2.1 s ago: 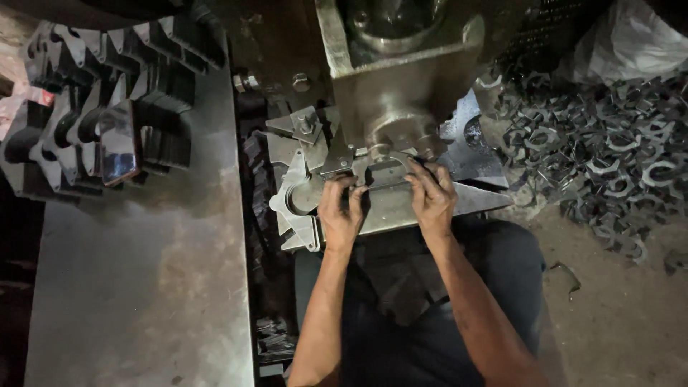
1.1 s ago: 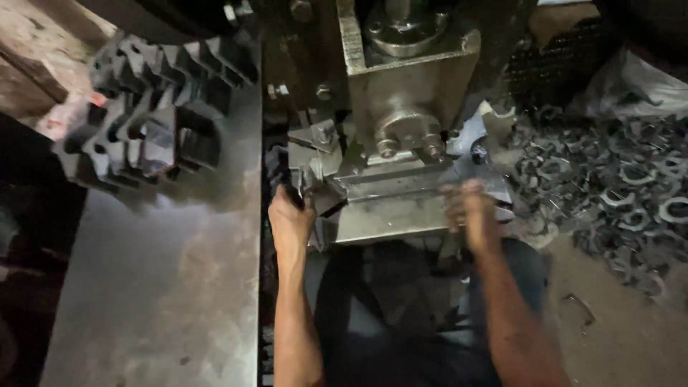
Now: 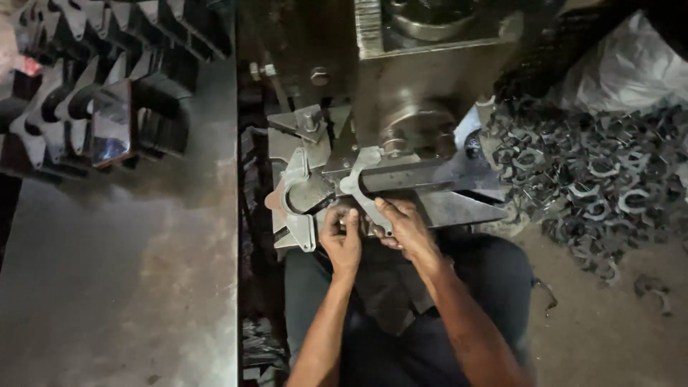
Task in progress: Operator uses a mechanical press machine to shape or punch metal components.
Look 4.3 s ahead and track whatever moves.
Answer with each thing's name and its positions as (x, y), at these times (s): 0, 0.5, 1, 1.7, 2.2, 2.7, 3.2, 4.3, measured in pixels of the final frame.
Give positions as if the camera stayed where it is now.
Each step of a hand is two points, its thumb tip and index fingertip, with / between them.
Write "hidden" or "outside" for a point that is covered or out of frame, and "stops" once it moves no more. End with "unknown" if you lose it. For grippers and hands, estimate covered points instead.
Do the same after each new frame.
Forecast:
grey metal bracket plate: (355, 187) (378, 183) (366, 196) (421, 182) (423, 181) (425, 176) (431, 175) (386, 161)
left hand: (353, 210)/(352, 214) (369, 215)/(352, 197) (365, 196)/(365, 196) (380, 212)/(382, 206) (384, 212)/(381, 209) (391, 216)/(386, 211) (410, 197)/(421, 177) (355, 189)/(350, 182)
right hand: (378, 200)/(372, 211) (446, 191)/(404, 208) (426, 217)/(411, 207) (408, 210)/(400, 199) (403, 207)/(397, 201) (407, 203)/(401, 192) (426, 199)/(434, 182) (411, 181)/(412, 168)

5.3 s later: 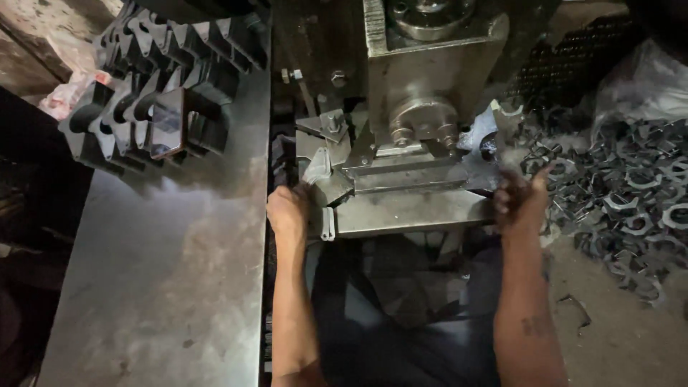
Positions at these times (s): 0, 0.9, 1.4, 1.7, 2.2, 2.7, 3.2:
metal bracket plate with rusty tab: (312, 177) (372, 180) (370, 184) (373, 184) (405, 187) (409, 187) (437, 179)
left hand: (297, 188)/(291, 199) (362, 184)/(362, 188) (368, 197)/(365, 198) (370, 204)/(365, 200) (386, 194)/(387, 176) (393, 191)/(395, 185) (396, 202)/(397, 196)
right hand: (536, 169)/(504, 177) (393, 193)/(390, 208) (392, 196)/(389, 211) (398, 198)/(391, 214) (430, 195)/(416, 200) (422, 211)/(414, 212) (415, 199)/(409, 195)

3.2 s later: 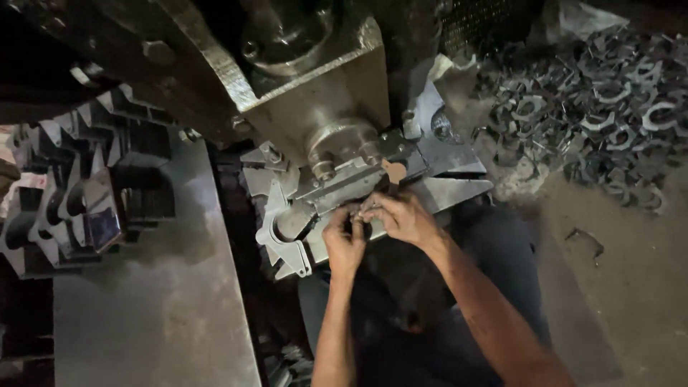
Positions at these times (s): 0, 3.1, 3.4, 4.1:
metal bracket plate with rusty tab: (389, 180) hidden hidden (328, 185)
left hand: (358, 213)/(358, 207) (330, 225)/(318, 217) (325, 227)/(312, 219) (318, 222)/(308, 216)

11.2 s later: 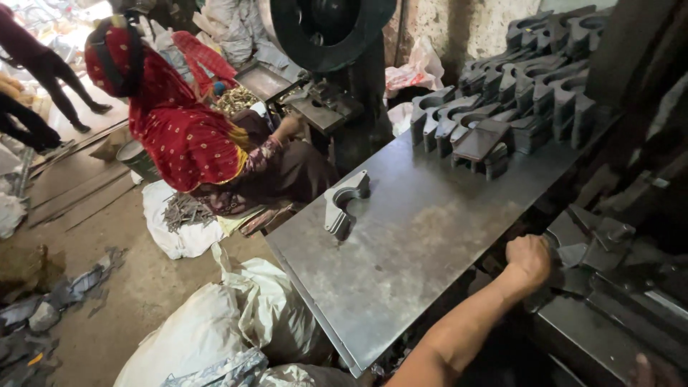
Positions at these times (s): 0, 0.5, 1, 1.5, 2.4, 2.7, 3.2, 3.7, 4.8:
grey metal bracket plate: (570, 253) (562, 262) (584, 327) (596, 321) (604, 308) (648, 323) (609, 318) (684, 365) outside
left hand: (539, 252)/(538, 252) (559, 265)/(544, 262) (563, 323)/(561, 311) (591, 318)/(580, 320) (584, 321)/(579, 324) (609, 344)/(613, 317) (602, 322)/(602, 324) (605, 344)/(608, 344) (651, 345)/(662, 329)

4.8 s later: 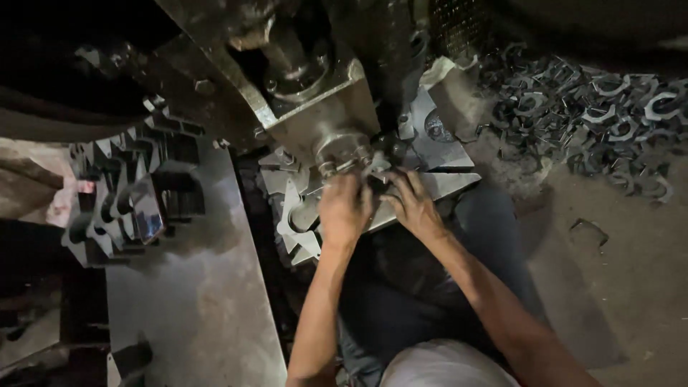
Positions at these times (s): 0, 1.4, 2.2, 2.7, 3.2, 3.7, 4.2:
grey metal bracket plate: (375, 169) (358, 175) hidden hidden hidden hidden hidden
grey metal bracket plate: (288, 227) (288, 227) (289, 223) (289, 215) (285, 230) (279, 237) (340, 197)
left hand: (366, 191)/(357, 178) (329, 201)/(310, 197) (301, 225)/(293, 232) (287, 226)/(274, 237) (279, 229)/(266, 235) (273, 244)/(267, 247) (335, 207)/(341, 217)
right hand: (385, 197)/(386, 173) (376, 180)/(386, 163) (395, 218)/(389, 228) (382, 240)/(380, 245) (381, 246)/(379, 250) (372, 256)/(367, 263) (366, 212)/(366, 223)

